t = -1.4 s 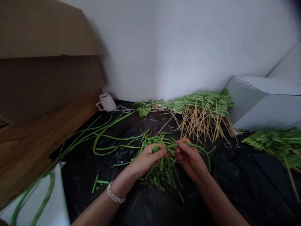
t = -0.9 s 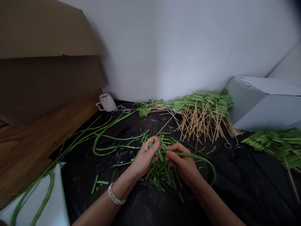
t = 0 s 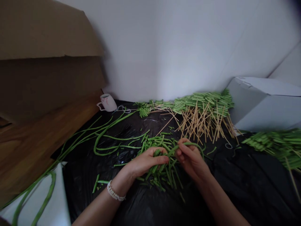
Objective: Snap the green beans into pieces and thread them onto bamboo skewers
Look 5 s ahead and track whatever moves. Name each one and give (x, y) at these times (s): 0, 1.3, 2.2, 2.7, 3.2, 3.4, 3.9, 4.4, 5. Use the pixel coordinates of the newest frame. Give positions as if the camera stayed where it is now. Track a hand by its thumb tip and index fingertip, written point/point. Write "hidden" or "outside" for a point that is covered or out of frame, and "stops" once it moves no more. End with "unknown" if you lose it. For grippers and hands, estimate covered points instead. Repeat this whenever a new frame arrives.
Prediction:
long green bean: (190, 144) (192, 155) (189, 149) (188, 162) (194, 141) (192, 147) (192, 140) (200, 145) (194, 155)
handful of snapped bean pieces: (157, 154) (156, 150) (155, 153) (155, 151) (153, 162) (156, 159) (155, 162) (155, 156) (149, 150)
left hand: (170, 158)/(166, 161) (167, 148)/(163, 154) (164, 146)/(163, 150) (160, 140)/(158, 146) (164, 163)/(160, 166) (169, 159)/(165, 159) (167, 162)/(163, 164) (166, 152)/(163, 153) (160, 142)/(156, 147)
right hand: (178, 145)/(178, 146) (168, 154)/(168, 157) (175, 147)/(173, 146) (165, 155)/(163, 150) (185, 140)/(181, 150) (172, 149)/(172, 160) (180, 144)/(178, 146) (174, 146)/(175, 150) (166, 157)/(168, 159)

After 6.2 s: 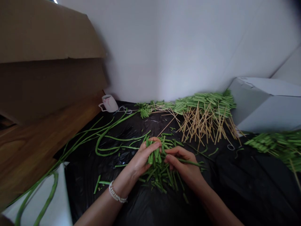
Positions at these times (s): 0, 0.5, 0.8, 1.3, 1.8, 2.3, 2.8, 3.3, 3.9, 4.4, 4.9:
long green bean: (185, 161) (187, 152) (184, 146) (182, 149) (175, 151) (169, 151) (175, 154) (167, 150) (167, 156) (168, 150) (168, 151)
handful of snapped bean pieces: (154, 154) (158, 159) (159, 159) (158, 161) (158, 159) (158, 155) (158, 157) (154, 158) stops
left hand: (161, 142)/(159, 146) (172, 163)/(169, 158) (171, 166)/(167, 162) (170, 159)/(166, 159) (167, 149)/(164, 151) (163, 143)/(159, 147) (171, 160)/(166, 156) (167, 154)/(162, 156) (168, 159)/(164, 159) (167, 152)/(162, 155) (167, 153)/(161, 156)
right hand: (166, 156)/(165, 155) (169, 156)/(172, 156) (176, 148)/(176, 151) (174, 149)/(174, 152) (171, 151)/(173, 153) (168, 153)/(166, 151) (169, 154)/(170, 156) (171, 155)/(164, 154) (168, 157)/(168, 167) (173, 154)/(167, 150) (174, 153)/(170, 153)

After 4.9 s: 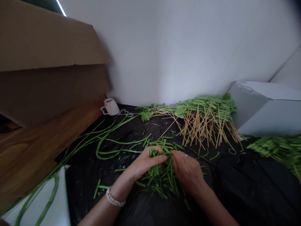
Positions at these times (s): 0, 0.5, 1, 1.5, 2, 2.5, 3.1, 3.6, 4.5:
long green bean: (169, 154) (169, 154) (168, 153) (166, 154) (172, 160) hidden hidden hidden hidden
handful of snapped bean pieces: (155, 162) (155, 162) (153, 154) (154, 156) (158, 160) (155, 155) (158, 156) (156, 159) (160, 152)
left hand: (168, 157)/(161, 160) (167, 155)/(161, 159) (162, 156)/(164, 158) (161, 151)/(162, 152) (168, 165)/(168, 166) (169, 159)/(169, 161) (166, 158)/(167, 160) (167, 168)/(167, 169) (165, 153)/(164, 138)
right hand: (174, 156)/(171, 157) (175, 156)/(170, 156) (173, 158)/(170, 161) (170, 161)/(169, 170) (179, 158)/(181, 168) (184, 149)/(180, 142) (171, 160)/(169, 161) (171, 164)/(171, 170) (170, 158)/(164, 147)

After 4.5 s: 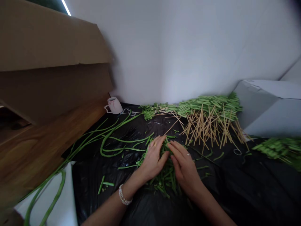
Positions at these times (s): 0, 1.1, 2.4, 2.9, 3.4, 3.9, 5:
long green bean: (104, 139) hidden (180, 163) (165, 123) (205, 152) (210, 153) (206, 144)
right hand: (173, 157)/(167, 146) (171, 160)/(166, 151) (213, 150)/(184, 151) (184, 191)/(175, 190) (201, 146)/(196, 142) (193, 142)/(189, 140) (173, 136)/(173, 140)

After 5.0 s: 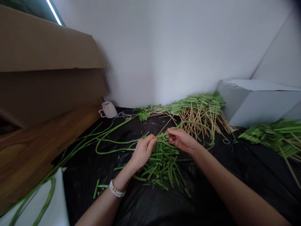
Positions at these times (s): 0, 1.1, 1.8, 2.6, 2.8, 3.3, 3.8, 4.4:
long green bean: (190, 122) (194, 131) (190, 158) (198, 145) (199, 147) (193, 158) (194, 151) (188, 137)
left hand: (157, 139)/(153, 148) (166, 150)/(160, 153) (154, 136)/(152, 141) (158, 141)/(159, 150) (165, 152)/(164, 160) (153, 135)/(151, 140) (161, 144)/(159, 150) (162, 147)/(161, 152)
right hand: (166, 129)/(167, 134) (172, 138)/(172, 140) (163, 147)/(159, 139) (171, 139)/(169, 147) (166, 144)/(166, 150) (162, 150)/(156, 142) (163, 147)/(160, 151) (169, 141)/(170, 141)

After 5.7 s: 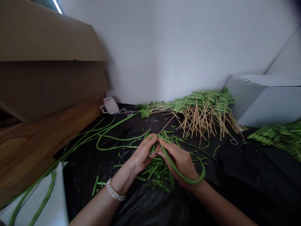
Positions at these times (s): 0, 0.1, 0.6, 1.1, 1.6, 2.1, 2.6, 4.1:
long green bean: (186, 180) (186, 178) (184, 185) (183, 191) (202, 137) (204, 123) (202, 137) (195, 154)
left hand: (159, 136)/(157, 143) (159, 135)/(157, 142) (161, 136)/(161, 142) (160, 140)/(160, 139) (164, 138)/(165, 142) (168, 152)/(172, 155) (171, 154)/(165, 155) (165, 144)/(164, 146)
right hand: (161, 153)/(156, 139) (161, 153)/(157, 139) (160, 155)/(156, 142) (157, 158)/(153, 147) (178, 135)/(172, 144) (184, 130)/(181, 143) (174, 136)/(170, 143) (168, 141)/(169, 146)

